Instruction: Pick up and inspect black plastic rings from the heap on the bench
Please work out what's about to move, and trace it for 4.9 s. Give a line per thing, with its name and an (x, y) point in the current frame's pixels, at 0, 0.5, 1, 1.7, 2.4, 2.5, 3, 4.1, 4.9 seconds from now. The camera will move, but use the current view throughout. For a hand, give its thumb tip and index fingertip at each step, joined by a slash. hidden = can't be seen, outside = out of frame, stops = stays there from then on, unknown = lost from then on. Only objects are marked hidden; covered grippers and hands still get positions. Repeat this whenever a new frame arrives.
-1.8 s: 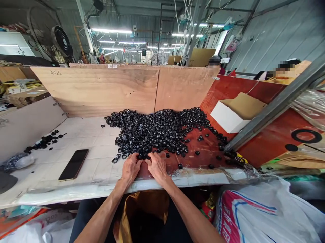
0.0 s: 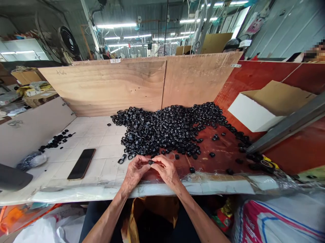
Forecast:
black plastic ring: (150, 162) (152, 168) (154, 169) (153, 161) (150, 160) (150, 162) (152, 165) (153, 167) (150, 163)

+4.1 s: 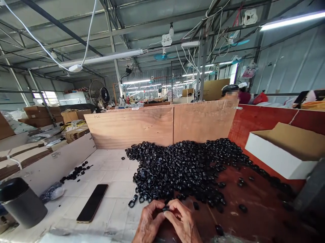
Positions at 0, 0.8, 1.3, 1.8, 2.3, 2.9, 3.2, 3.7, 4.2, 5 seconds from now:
black plastic ring: (166, 209) (163, 203) (164, 207) (164, 206) (164, 200) (159, 230) (161, 232) hidden hidden hidden
black plastic ring: hidden hidden hidden hidden hidden hidden hidden (195, 208) (180, 198) (157, 212)
left hand: (198, 214)/(198, 212) (198, 213)/(199, 207) (198, 216)/(200, 213) (197, 214)/(199, 211) (196, 211)/(196, 206) (193, 235)/(200, 227) outside (179, 203)/(173, 194) (187, 215)/(186, 206) (189, 220)/(190, 212)
right hand: (197, 210)/(201, 217) (200, 211)/(198, 208) (199, 209)/(202, 218) (198, 207)/(199, 215) (199, 212)/(201, 219) (197, 220)/(203, 240) (197, 232)/outside (239, 221)/(234, 205) (217, 209)/(216, 204) (196, 218)/(193, 212)

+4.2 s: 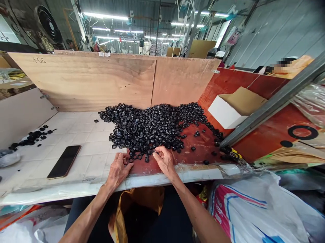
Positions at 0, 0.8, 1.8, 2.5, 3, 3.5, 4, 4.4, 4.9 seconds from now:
black plastic ring: (154, 152) (131, 165) (134, 167) (133, 167) (137, 158) (133, 157) (131, 165) (133, 171) hidden
left hand: (161, 162)/(159, 156) (162, 165)/(163, 160) (163, 166)/(163, 163) (164, 166)/(163, 163) unknown
right hand: (185, 155)/(185, 152) (167, 163)/(165, 160) (165, 161)/(164, 167) (165, 163)/(164, 164) (167, 164)/(163, 161) (166, 160)/(166, 168) (168, 161)/(165, 163) (167, 170)/(166, 169) (181, 161)/(178, 155)

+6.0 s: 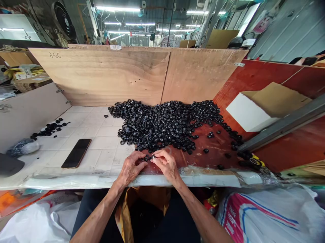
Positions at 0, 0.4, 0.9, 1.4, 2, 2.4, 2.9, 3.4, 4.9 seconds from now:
black plastic ring: (149, 158) (147, 159) (147, 160) (146, 161) (146, 160) (145, 161) (148, 170) (143, 184) hidden
left hand: (177, 163)/(178, 157) (179, 164)/(175, 159) (177, 164)/(177, 158) (177, 165)/(178, 159) (177, 163)/(176, 159) (178, 166)/(179, 161) (181, 172)/(180, 166) (175, 188)/(177, 183) (180, 160)/(179, 155)
right hand: (184, 160)/(185, 159) (180, 162)/(181, 161) (180, 162)/(179, 159) (179, 159)/(180, 165) (180, 160)/(182, 169) (180, 161)/(182, 168) (181, 170)/(181, 167) (179, 179)/(179, 188) (184, 161)/(179, 154)

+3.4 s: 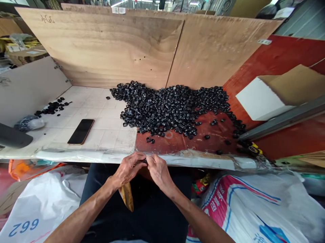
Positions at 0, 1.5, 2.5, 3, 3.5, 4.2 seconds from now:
left hand: (175, 165)/(178, 160) (181, 141)/(181, 137) (181, 143)/(181, 142) (182, 145)/(180, 143) (182, 143)/(182, 141) (181, 141)/(182, 140)
right hand: (180, 158)/(180, 165) (185, 142)/(181, 136) (183, 139)/(184, 147) (182, 142)/(182, 145) (185, 141)/(184, 136) (184, 141)/(184, 144)

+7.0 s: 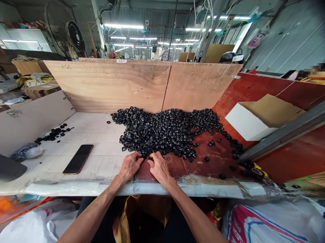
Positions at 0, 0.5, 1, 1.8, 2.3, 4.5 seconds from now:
black plastic ring: (149, 158) (146, 159) (144, 162) (145, 164) (145, 169) (147, 167)
left hand: (171, 159)/(173, 157) (173, 165)/(174, 159) (172, 166)/(174, 160) (174, 166)/(175, 162) (173, 167)/(173, 164) (172, 168)/(172, 165)
right hand: (182, 162)/(180, 160) (182, 161)/(180, 162) (178, 164)/(177, 161) (177, 163)/(175, 161) (175, 163)/(172, 165) unknown

